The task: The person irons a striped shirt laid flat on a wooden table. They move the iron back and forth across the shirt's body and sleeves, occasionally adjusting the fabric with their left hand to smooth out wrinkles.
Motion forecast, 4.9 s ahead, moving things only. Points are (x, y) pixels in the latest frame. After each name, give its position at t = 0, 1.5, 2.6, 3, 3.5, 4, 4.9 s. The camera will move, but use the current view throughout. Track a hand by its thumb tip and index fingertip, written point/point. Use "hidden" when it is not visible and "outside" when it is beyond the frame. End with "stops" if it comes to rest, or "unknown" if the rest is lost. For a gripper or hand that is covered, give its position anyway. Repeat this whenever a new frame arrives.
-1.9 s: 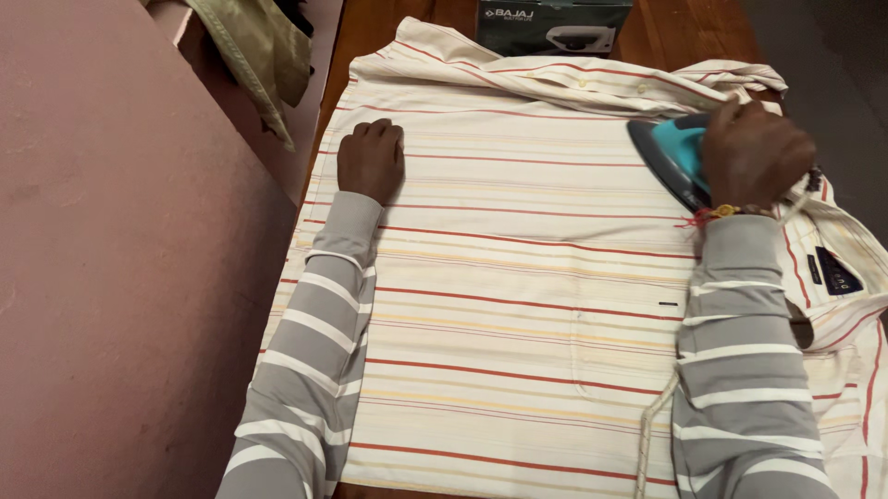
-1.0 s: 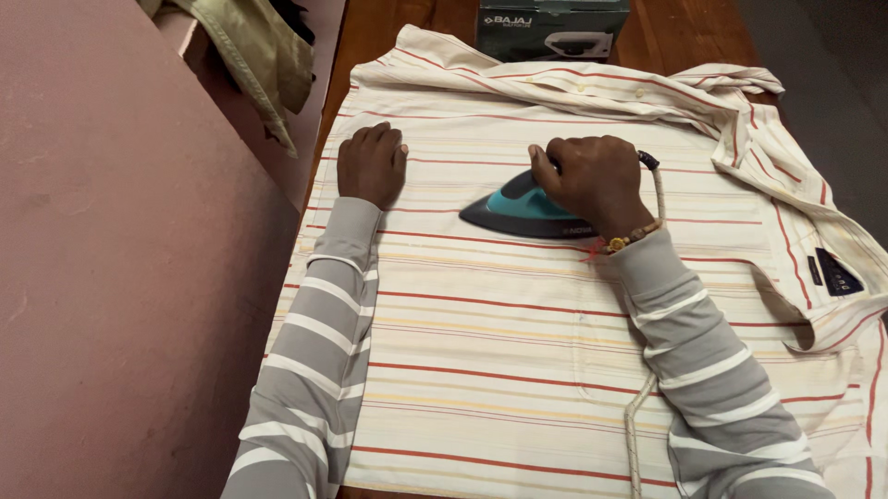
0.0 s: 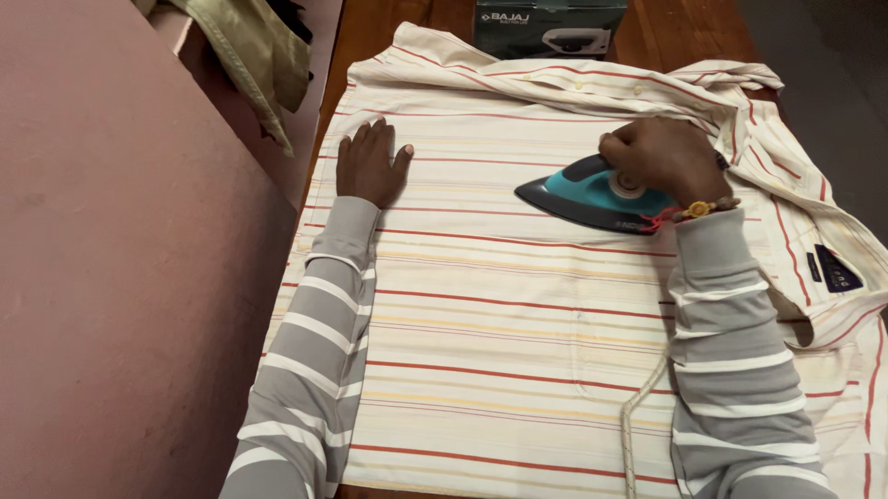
teal and black clothes iron: (608, 193) (583, 214) (644, 196) (716, 183) (673, 181) (540, 208) (586, 178)
right hand: (611, 141)/(615, 160) (560, 180)/(588, 184) (627, 153)/(652, 160) (718, 124)/(748, 159) (671, 124)/(697, 151) (510, 174)/(546, 173) (569, 134)/(598, 136)

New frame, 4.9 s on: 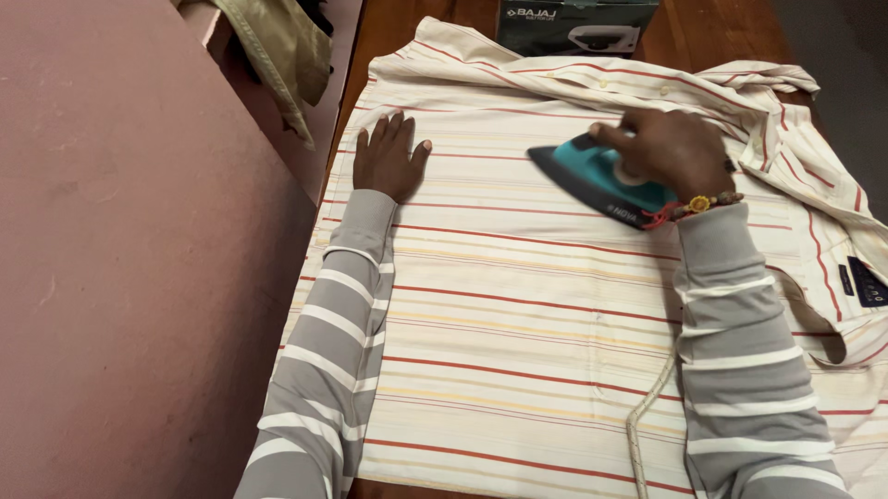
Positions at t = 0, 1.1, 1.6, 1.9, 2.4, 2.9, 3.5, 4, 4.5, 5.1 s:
teal and black clothes iron: (610, 179) (648, 178) (572, 208) (587, 208) (652, 197) (745, 190) (713, 194) (634, 187) (539, 175) (538, 179)
left hand: (427, 144)/(409, 118) (428, 144)/(408, 119) (426, 143)/(408, 117) (426, 142)/(408, 117) (426, 142)/(408, 116) (426, 144)/(408, 118) (426, 143)/(409, 117) (427, 143)/(410, 117) (433, 132)/(422, 111) (578, 167)/(579, 159)
right hand: (594, 133)/(624, 136) (637, 126)/(663, 132) (544, 175)/(573, 170) (565, 179)/(588, 176) (634, 151)/(664, 164) (766, 122)/(782, 167) (730, 147)/(731, 143) (646, 136)/(652, 130) (556, 123)/(545, 120) (637, 141)/(658, 133)

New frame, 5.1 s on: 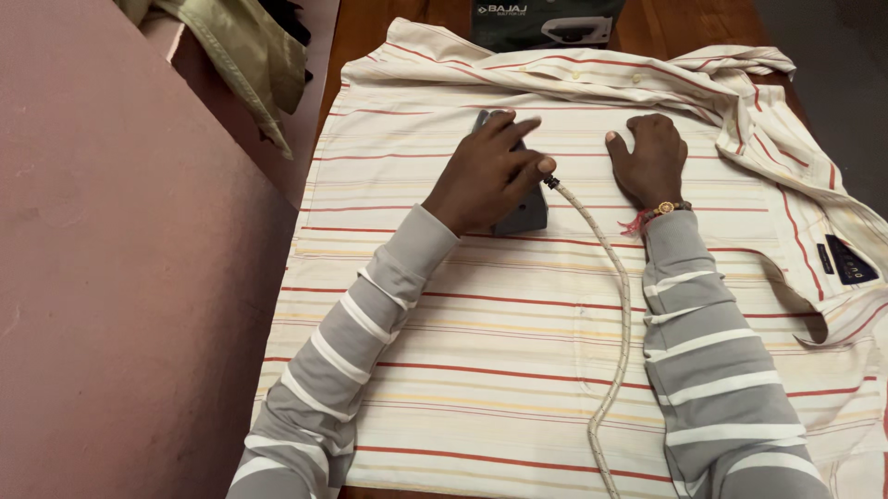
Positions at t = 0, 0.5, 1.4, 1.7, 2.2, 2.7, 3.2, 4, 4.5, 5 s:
teal and black clothes iron: (509, 177) (447, 163) (382, 137) (415, 131) (527, 216) (464, 178) (383, 145) (367, 124) (491, 189) (479, 181)
left hand: (547, 164)/(548, 155) (475, 117)/(463, 144) (378, 102)/(367, 74) (418, 106)/(415, 66) (529, 193)/(554, 163) (464, 161)/(477, 126) (379, 113)/(372, 85) (363, 87)/(349, 62) (492, 164)/(507, 137) (486, 160)/(494, 132)

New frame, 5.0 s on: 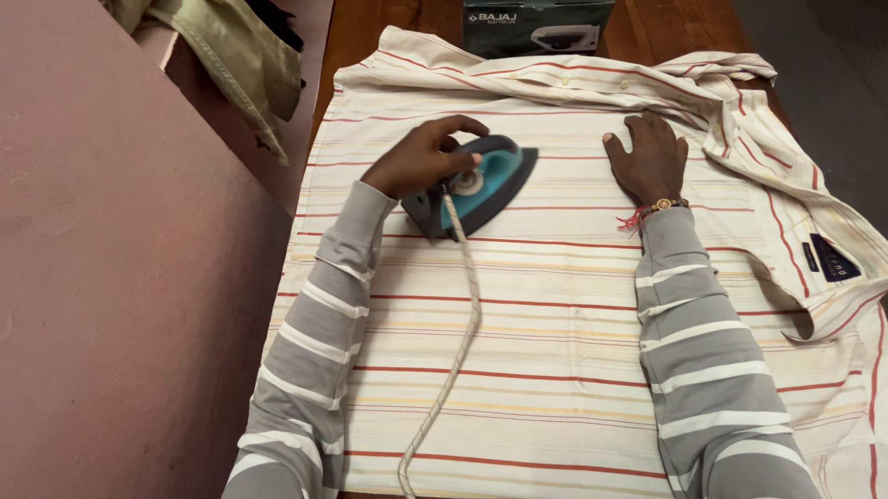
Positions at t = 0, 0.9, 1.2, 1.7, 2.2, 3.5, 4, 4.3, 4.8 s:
teal and black clothes iron: (470, 186) (425, 149) (489, 201) (468, 184) (390, 146) (479, 185) (411, 163) (448, 166) (470, 163)
left hand: (477, 164)/(484, 137) (429, 119)/(426, 92) (497, 178)/(511, 151) (477, 161)/(482, 134) (390, 113)/(374, 94) (482, 158)/(475, 139) (413, 125)/(396, 113) (448, 111)/(433, 106) (422, 106)/(414, 103)

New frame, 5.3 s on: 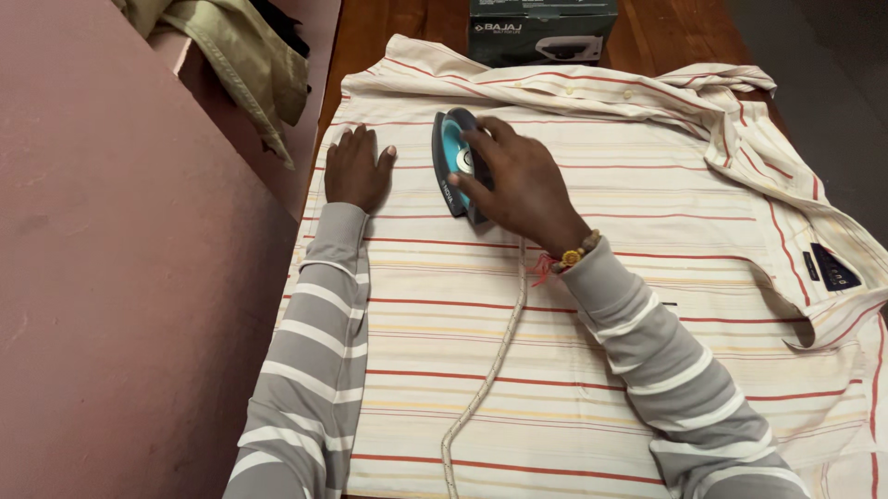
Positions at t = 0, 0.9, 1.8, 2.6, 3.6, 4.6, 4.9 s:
teal and black clothes iron: (468, 166) (618, 136) (502, 193) (554, 184) (560, 203) (613, 201) (678, 186)
right hand: (453, 181)/(467, 136) (667, 129)/(661, 104) (532, 171)/(523, 140) (530, 154)/(547, 144) (546, 176)/(564, 167) (593, 178)/(621, 164) (665, 147)/(693, 157)

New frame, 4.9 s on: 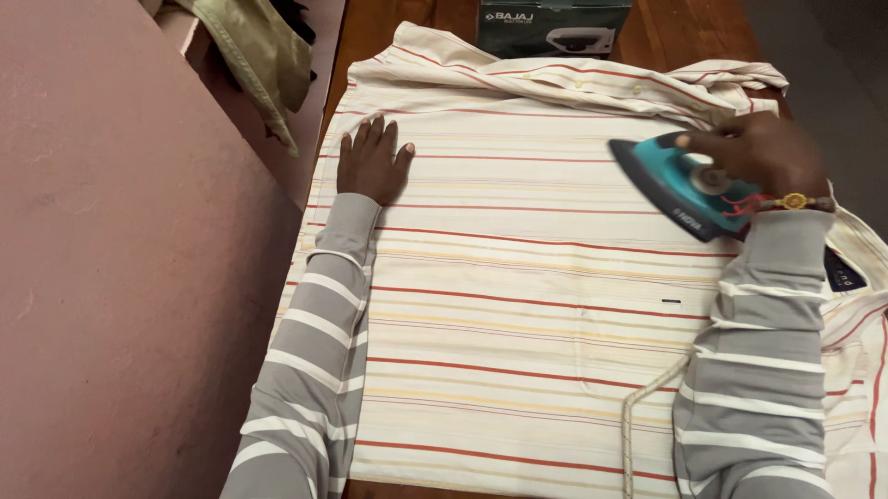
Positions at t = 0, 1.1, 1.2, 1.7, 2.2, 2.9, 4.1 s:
teal and black clothes iron: (690, 183) (530, 201) (531, 199) (606, 187) (723, 184) (593, 183) (584, 174)
right hand: (680, 142)/(707, 153) (506, 172)/(531, 165) (506, 168)/(533, 159) (589, 157)/(617, 151) (734, 131)/(766, 164) (579, 144)/(601, 141) (581, 123)/(608, 129)

